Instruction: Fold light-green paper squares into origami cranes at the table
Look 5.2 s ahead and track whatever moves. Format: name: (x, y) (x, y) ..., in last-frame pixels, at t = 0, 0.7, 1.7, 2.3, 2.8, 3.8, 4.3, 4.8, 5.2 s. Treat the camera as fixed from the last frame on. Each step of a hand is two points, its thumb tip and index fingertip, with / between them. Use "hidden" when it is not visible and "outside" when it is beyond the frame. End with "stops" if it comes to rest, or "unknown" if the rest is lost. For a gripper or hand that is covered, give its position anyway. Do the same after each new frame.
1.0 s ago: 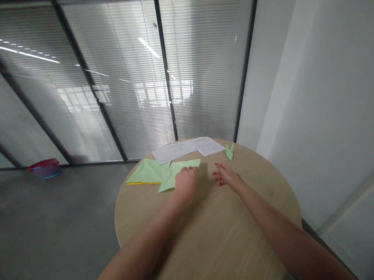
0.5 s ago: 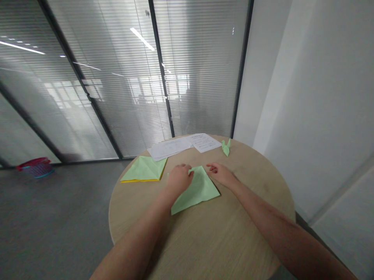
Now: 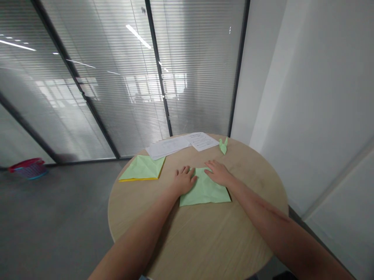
light-green paper square: (203, 187) (203, 186) (203, 186) (203, 186) (203, 186) (203, 186) (204, 186) (198, 167) (204, 185)
left hand: (196, 177)/(195, 169) (177, 169)/(180, 168) (178, 169)/(180, 165) (177, 174)/(180, 169) (177, 174)/(180, 169) (178, 174)/(180, 170) (186, 176)/(181, 180) (180, 159)/(179, 162) (187, 165)/(186, 168)
right hand: (205, 171)/(205, 163) (220, 164)/(218, 160) (220, 166)/(218, 162) (220, 167)/(219, 162) (220, 167)/(219, 162) (220, 167)/(219, 162) (219, 167)/(217, 164) (219, 156)/(211, 156) (224, 155)/(211, 167)

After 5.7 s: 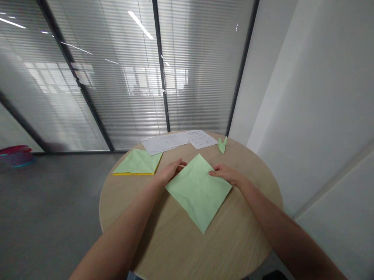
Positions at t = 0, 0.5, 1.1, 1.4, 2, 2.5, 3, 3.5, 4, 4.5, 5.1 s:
light-green paper square: (200, 189) (200, 163) (199, 173) (198, 175) (196, 180) (195, 185) (192, 184) (189, 184) (188, 184) (194, 183) (192, 166)
left hand: (183, 159)/(187, 166) (187, 163)/(187, 165) (179, 166)/(184, 163) (181, 165)/(185, 163) (186, 171)/(187, 170) (193, 175)/(191, 180) (192, 170)/(188, 178) (189, 169)/(189, 174) (189, 169)/(187, 175) (191, 174)/(188, 179) (184, 160)/(184, 164)
right hand: (209, 174)/(208, 176) (214, 160)/(211, 158) (214, 166)/(211, 163) (213, 166)/(210, 165) (210, 174)/(205, 163) (205, 174)/(201, 168) (204, 175)/(199, 167) (211, 178)/(195, 173) (209, 181)/(194, 176) (205, 166)/(202, 168) (207, 167)/(202, 163)

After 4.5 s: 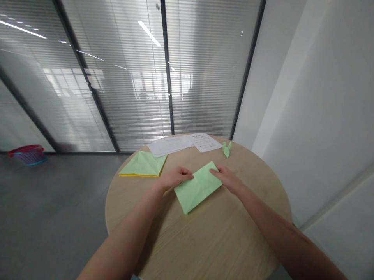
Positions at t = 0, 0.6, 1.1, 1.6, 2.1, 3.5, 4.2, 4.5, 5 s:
light-green paper square: (198, 187) (196, 169) (205, 176) (201, 162) (199, 162) (198, 181) (189, 186) (190, 191) (192, 192)
left hand: (195, 178)/(192, 182) (189, 163)/(188, 167) (197, 166)/(192, 159) (186, 162)/(186, 168) (184, 160)/(185, 163) (196, 173)/(196, 174) (189, 169)/(192, 171) (192, 172)/(194, 172) (193, 177)/(195, 174)
right hand: (210, 170)/(207, 172) (211, 171)/(206, 167) (208, 170)/(206, 172) (216, 165)/(214, 164) (217, 164)/(215, 160) (207, 177)/(204, 177) (215, 177)/(206, 176) (215, 178)/(206, 177) (212, 170)/(207, 166)

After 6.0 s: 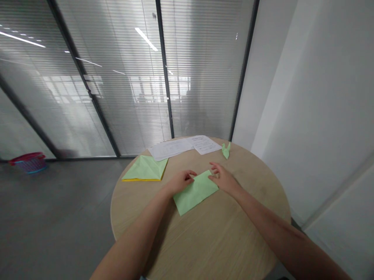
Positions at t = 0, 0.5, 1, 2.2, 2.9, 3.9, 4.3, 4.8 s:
light-green paper square: (195, 191) (200, 189) (204, 184) (198, 184) (200, 183) (204, 184) (201, 187) (197, 189)
left hand: (193, 181)/(197, 177) (196, 183)/(199, 180) (202, 187)/(201, 175) (181, 180)/(184, 179) (181, 180)/(180, 179) unknown
right hand: (210, 176)/(209, 164) (206, 185)/(203, 177) (208, 182)/(209, 172) (213, 180)/(211, 171) (216, 180)/(214, 176) (213, 180)/(215, 174) (212, 177)/(212, 173) (210, 181)/(208, 178)

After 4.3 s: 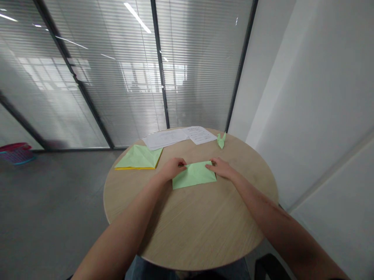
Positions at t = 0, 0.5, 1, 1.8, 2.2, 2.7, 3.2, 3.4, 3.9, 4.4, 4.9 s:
light-green paper square: (195, 175) (191, 177) (188, 181) (188, 186) (188, 188) (183, 181) stops
left hand: (186, 168)/(186, 168) (188, 167)/(188, 170) (189, 167)/(190, 169) (190, 173)/(187, 177) (193, 174)/(190, 179) (186, 168)/(184, 173) (185, 167)/(182, 172) stops
right hand: (206, 166)/(206, 162) (203, 169)/(202, 166) (205, 172)/(199, 167) (205, 171)/(199, 172) (200, 179)/(203, 182) (206, 171)/(210, 178) (210, 164)/(211, 168) (207, 165)/(208, 169) (206, 169)/(209, 172) (208, 167)/(210, 170) (208, 165)/(208, 166)

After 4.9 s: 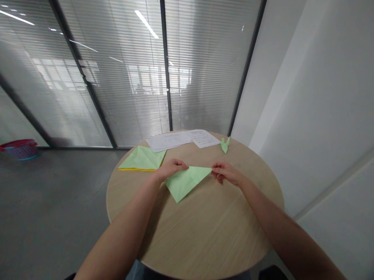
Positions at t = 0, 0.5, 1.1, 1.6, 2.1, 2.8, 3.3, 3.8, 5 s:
light-green paper square: (186, 181) (186, 181) (186, 182) (188, 186) (188, 177) (193, 157) (197, 164) (195, 172) (195, 181)
left hand: (189, 168)/(186, 173) (189, 168)/(187, 172) (190, 169)/(187, 173) (192, 171)/(189, 178) (185, 163)/(185, 167) (193, 159)/(195, 163) (193, 164)/(193, 166) (195, 165)/(193, 171) (197, 166)/(197, 171)
right hand: (212, 170)/(212, 170) (214, 169)/(215, 171) (213, 172)/(215, 174) (209, 175)/(210, 178) (211, 168)/(214, 172) (198, 181)/(198, 182) (211, 164)/(212, 152) (205, 171)/(203, 166) (204, 176)/(203, 177)

